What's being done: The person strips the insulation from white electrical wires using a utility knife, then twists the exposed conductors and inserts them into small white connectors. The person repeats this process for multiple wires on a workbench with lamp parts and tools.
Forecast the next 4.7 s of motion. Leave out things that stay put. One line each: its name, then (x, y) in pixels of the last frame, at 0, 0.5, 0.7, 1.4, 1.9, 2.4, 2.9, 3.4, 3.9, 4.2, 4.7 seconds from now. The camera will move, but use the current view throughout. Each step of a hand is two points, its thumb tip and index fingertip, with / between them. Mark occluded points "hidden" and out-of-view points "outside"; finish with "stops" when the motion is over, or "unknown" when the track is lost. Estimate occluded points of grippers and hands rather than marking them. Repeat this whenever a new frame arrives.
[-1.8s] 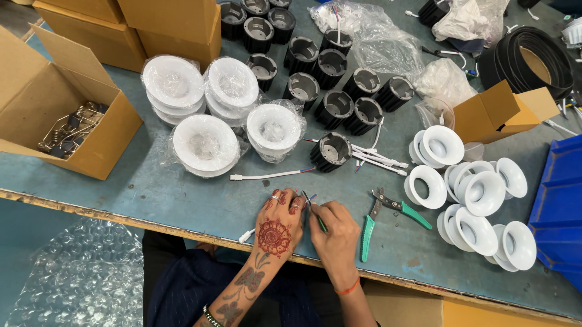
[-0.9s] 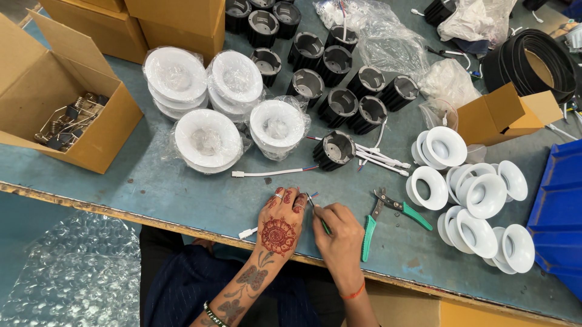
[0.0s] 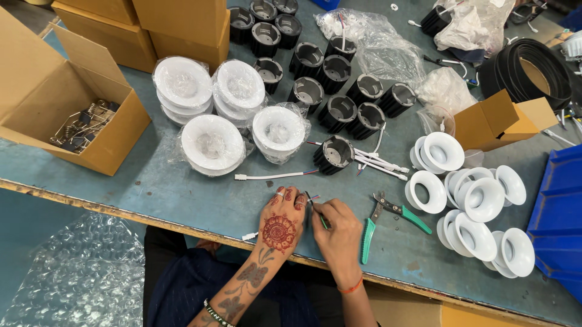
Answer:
white wire with connector: (251, 235) (251, 235) (251, 235) (252, 235) (252, 234) (251, 229) (251, 230) (251, 230) (251, 231) (250, 232) (248, 221)

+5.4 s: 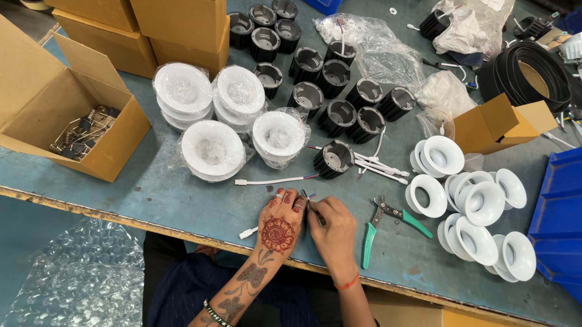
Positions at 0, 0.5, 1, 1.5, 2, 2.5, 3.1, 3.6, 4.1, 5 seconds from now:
white wire with connector: (249, 232) (249, 235) (250, 227) (311, 246) (322, 274) (325, 290) (327, 296) (331, 298) (332, 301) (322, 271)
green utility knife: (315, 209) (314, 209) (333, 199) (343, 212) stops
left hand: (299, 210)/(301, 199) (297, 212)/(300, 200) (299, 210)/(299, 204) (306, 253)/(312, 243) (311, 280)/(322, 268) (312, 283)/(310, 276) (314, 285)/(308, 268) (317, 284)/(309, 267) (318, 286)/(309, 267) (312, 283)/(318, 265)
right hand: (311, 209)/(312, 206) (313, 209)/(312, 204) (326, 212)/(330, 200) (321, 244)/(325, 230) (317, 277)/(320, 257) (319, 290)/(330, 275) (326, 295)/(329, 283) (324, 294)/(330, 287) (324, 292)/(328, 289) (327, 275)/(334, 253)

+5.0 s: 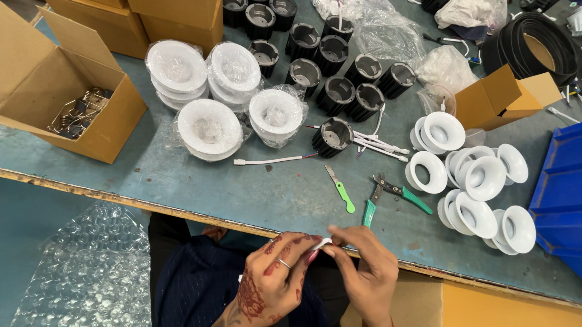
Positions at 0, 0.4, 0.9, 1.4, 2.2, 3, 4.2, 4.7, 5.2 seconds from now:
white wire with connector: (321, 243) (326, 258) (326, 254) (329, 268) (331, 280) (315, 259) (323, 265) (310, 257) (329, 271)
left hand: (310, 256)/(316, 237) (311, 266)/(326, 252) (319, 261)/(328, 256) (314, 267)/(315, 261) (313, 267)/(299, 259) (300, 264)/(308, 245) (310, 270)/(318, 255) (301, 268)/(305, 253) (320, 270)/(323, 266)
right hand: (326, 248)/(333, 227) (336, 247)/(330, 243) (330, 255)/(340, 242) (322, 268)/(333, 249) (325, 274)/(329, 263) (321, 264)/(323, 246) (332, 265)/(336, 256) (320, 261)/(322, 250) (337, 270)/(335, 263)

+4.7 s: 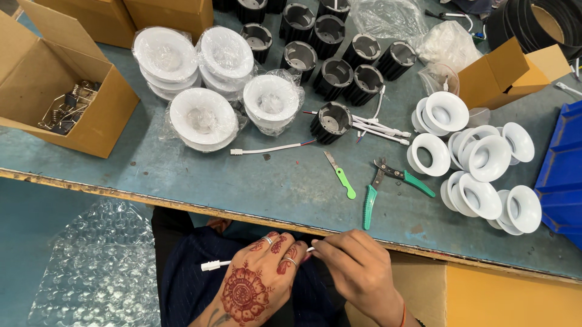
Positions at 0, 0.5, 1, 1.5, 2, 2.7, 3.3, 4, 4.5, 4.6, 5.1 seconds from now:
white wire with connector: (307, 250) (327, 264) (325, 255) (327, 263) (329, 270) (324, 261) (324, 263) (322, 267) (313, 255) (312, 255) (312, 260)
left hand: (299, 260)/(303, 246) (318, 263)/(321, 259) (309, 261)/(323, 247) (317, 260)/(323, 259) (319, 263)/(327, 266) (311, 260)/(322, 259) (318, 265)/(321, 256) (313, 273)/(326, 254) (310, 257)/(314, 244) (310, 257)/(313, 244) (309, 259)/(311, 250)
right hand: (317, 254)/(319, 242) (335, 262)/(333, 255) (329, 251)/(344, 248) (324, 261)/(328, 249) (320, 268)/(328, 255) (321, 263)/(332, 246) (332, 261)/(335, 253) (326, 258)/(332, 235) (347, 191)/(360, 175) (338, 185)/(346, 173) (342, 178)/(345, 173)

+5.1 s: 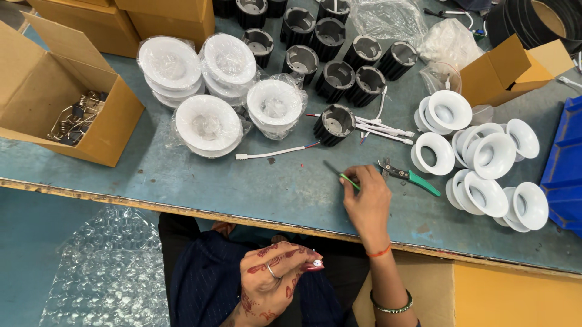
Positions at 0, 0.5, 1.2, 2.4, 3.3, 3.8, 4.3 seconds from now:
white wire with connector: (316, 263) (316, 265) (320, 273) (318, 274) (320, 279) stops
green utility knife: (345, 178) (354, 260) (338, 271) (335, 271) (362, 186) (369, 178) (369, 178)
left hand: (314, 261)/(315, 253) (313, 263)/(313, 253) (314, 270)/(318, 257) (311, 271)/(317, 260) (318, 278)/(319, 268) (308, 275)/(317, 266) (314, 276)/(320, 269)
right hand: (344, 179)/(347, 175) (346, 260)/(347, 247) (330, 270)/(330, 259) (326, 272)/(325, 260) (362, 184)/(360, 174) (352, 219)/(351, 211) (348, 240)/(350, 234)

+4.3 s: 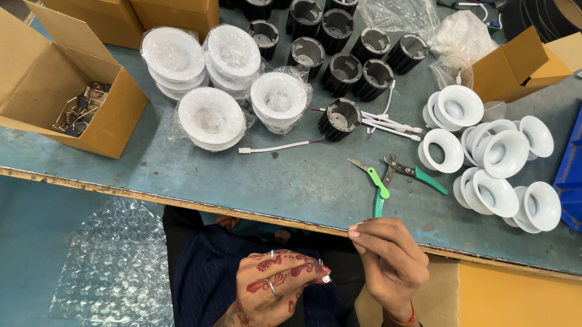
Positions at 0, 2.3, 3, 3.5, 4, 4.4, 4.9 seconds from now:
white wire with connector: (325, 278) hidden hidden (307, 267) (235, 273) (326, 265) (324, 267)

